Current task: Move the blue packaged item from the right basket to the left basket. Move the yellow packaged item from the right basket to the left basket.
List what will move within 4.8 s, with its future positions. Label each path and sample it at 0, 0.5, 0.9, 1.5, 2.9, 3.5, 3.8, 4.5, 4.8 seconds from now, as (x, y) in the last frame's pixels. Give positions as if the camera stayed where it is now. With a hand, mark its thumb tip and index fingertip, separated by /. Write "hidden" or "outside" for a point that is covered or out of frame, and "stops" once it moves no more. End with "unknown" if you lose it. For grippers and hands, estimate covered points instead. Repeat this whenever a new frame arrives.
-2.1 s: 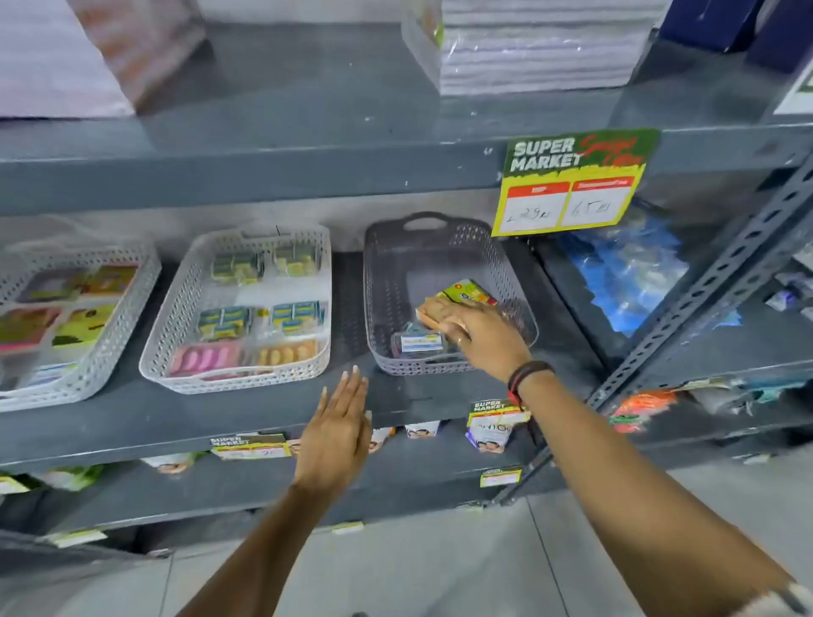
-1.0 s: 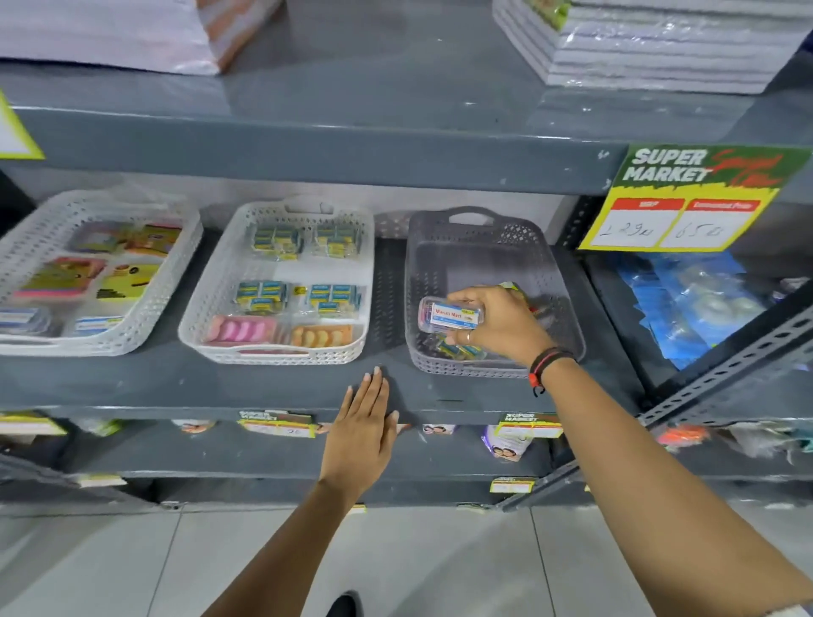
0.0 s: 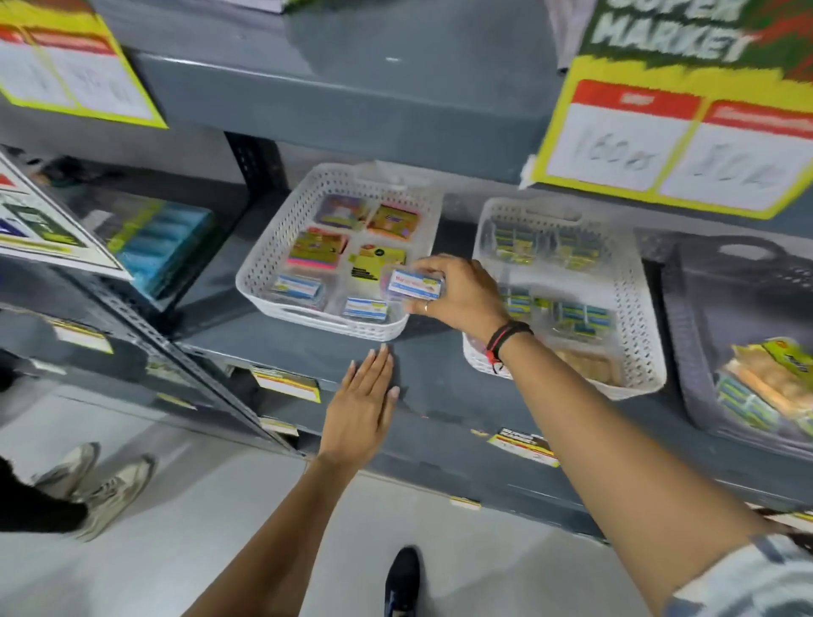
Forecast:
clear box with blue and white label: (414, 285) (364, 301) stops
yellow sticky note pack: (781, 361) (781, 361) (781, 361) (781, 361) (755, 323) (493, 274) (401, 239) (375, 257) (378, 259)
left hand: (394, 383)/(387, 361) (394, 385)/(388, 358) (436, 391)/(424, 361) (463, 400)/(452, 366) (457, 406)/(445, 368) (377, 393)/(368, 362) (365, 389)/(357, 354) (369, 393)/(357, 354) (405, 404)/(397, 365)
right hand: (402, 308)/(410, 268) (358, 315)/(370, 281) (506, 300)/(502, 283) outside (744, 349)/(789, 318) (489, 308)/(509, 252) (397, 269)/(410, 219) (363, 279)/(370, 235) (440, 271)/(440, 248)

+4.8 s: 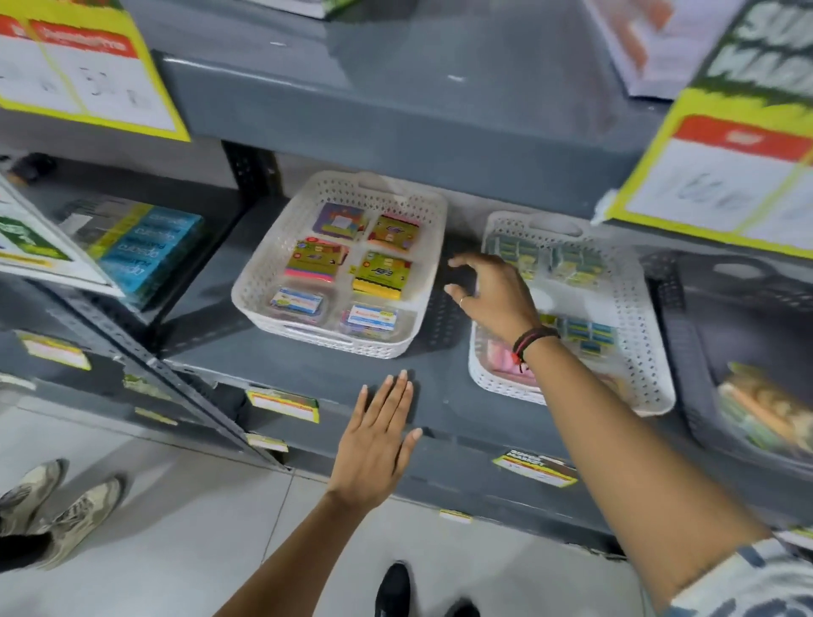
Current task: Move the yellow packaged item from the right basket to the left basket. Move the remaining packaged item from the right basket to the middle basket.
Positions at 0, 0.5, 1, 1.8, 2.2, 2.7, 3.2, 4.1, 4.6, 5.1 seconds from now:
blue-green striped eraser pack: (752, 426) (743, 419) (735, 411) (666, 335) (592, 335) (609, 337) stops
orange eraser pack: (771, 406) (771, 406) (771, 406) (771, 406) (771, 406) (771, 406) (766, 391) (574, 371) (564, 373) (564, 373)
blue-green striped eraser pack: outside outside outside outside outside outside outside outside outside (812, 434)
left hand: (415, 426)/(405, 385) (460, 423)/(443, 389) (461, 425)/(446, 386) (463, 426)/(449, 387) stops
right hand: (453, 288)/(452, 264) (721, 378)/(725, 355) (740, 437)/(734, 401) (657, 365)/(659, 315) (595, 360)/(594, 327) (753, 369)/(758, 354) (773, 413)/(784, 383) (626, 398)/(599, 364) (784, 416)/(806, 386) (803, 453)/outside

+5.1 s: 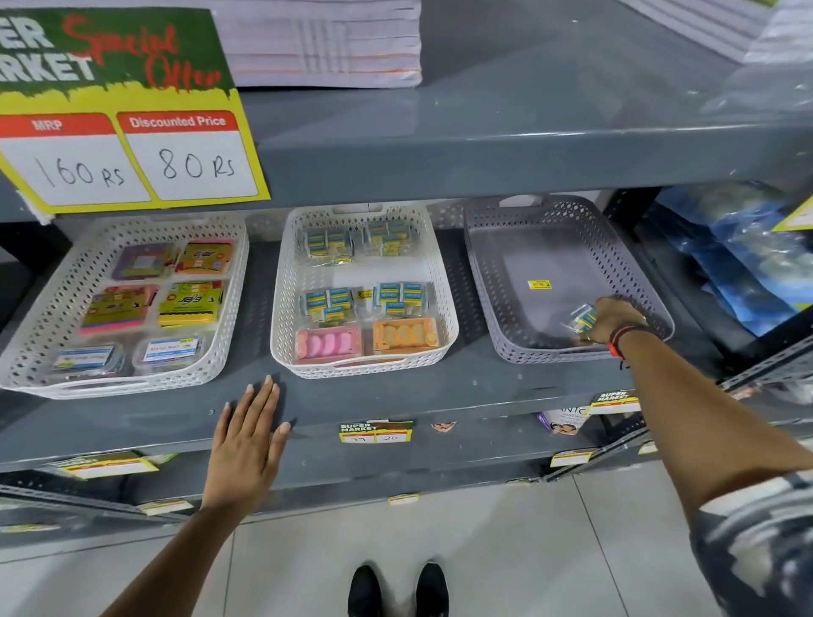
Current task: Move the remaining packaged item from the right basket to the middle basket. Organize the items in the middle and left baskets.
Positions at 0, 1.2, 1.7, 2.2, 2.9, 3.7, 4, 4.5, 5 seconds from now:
blue-green striped eraser pack: (583, 319) (320, 299) (323, 299) (323, 299) (323, 299) (331, 299) (328, 297) (299, 299) (299, 299)
left hand: (285, 422)/(274, 387) (282, 421)/(272, 388) (274, 417)/(263, 380) (333, 338)/(340, 315) (333, 324)/(334, 311) (333, 316)/(334, 274) (333, 312)/(327, 268) (175, 324)/(181, 299) (139, 349)/(151, 348)
right hand: (580, 337)/(600, 319) (337, 313)/(327, 276) (323, 307)/(318, 265) (387, 339)/(389, 322) (402, 318)/(388, 308) (403, 315)/(388, 279) (398, 314)/(386, 267) (274, 300)/(264, 270) (169, 366)/(178, 329)

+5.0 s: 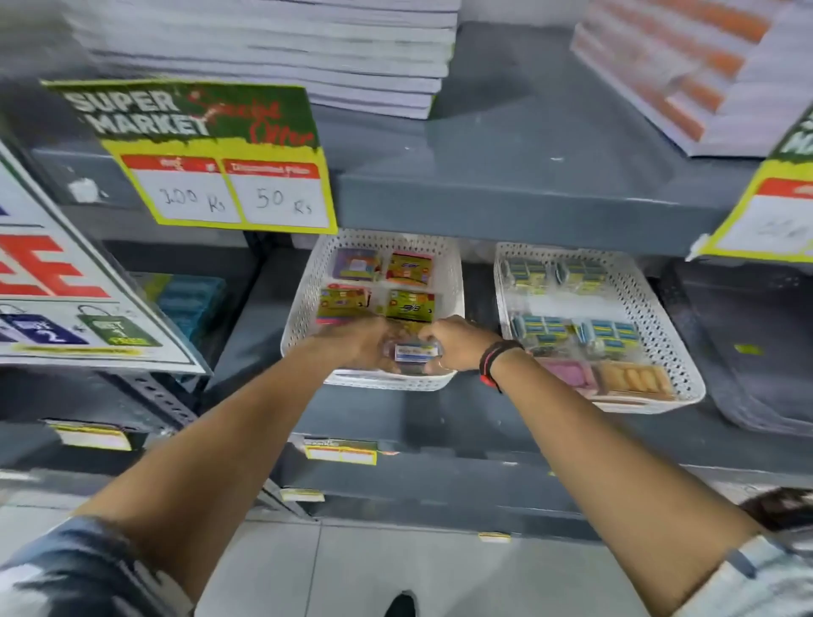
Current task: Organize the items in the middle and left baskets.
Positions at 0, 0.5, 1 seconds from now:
left hand: (400, 348)/(409, 349) (404, 317)/(404, 311) (395, 303)/(396, 312)
right hand: (424, 369)/(422, 335) (428, 316)/(427, 304) (433, 310)/(424, 311)

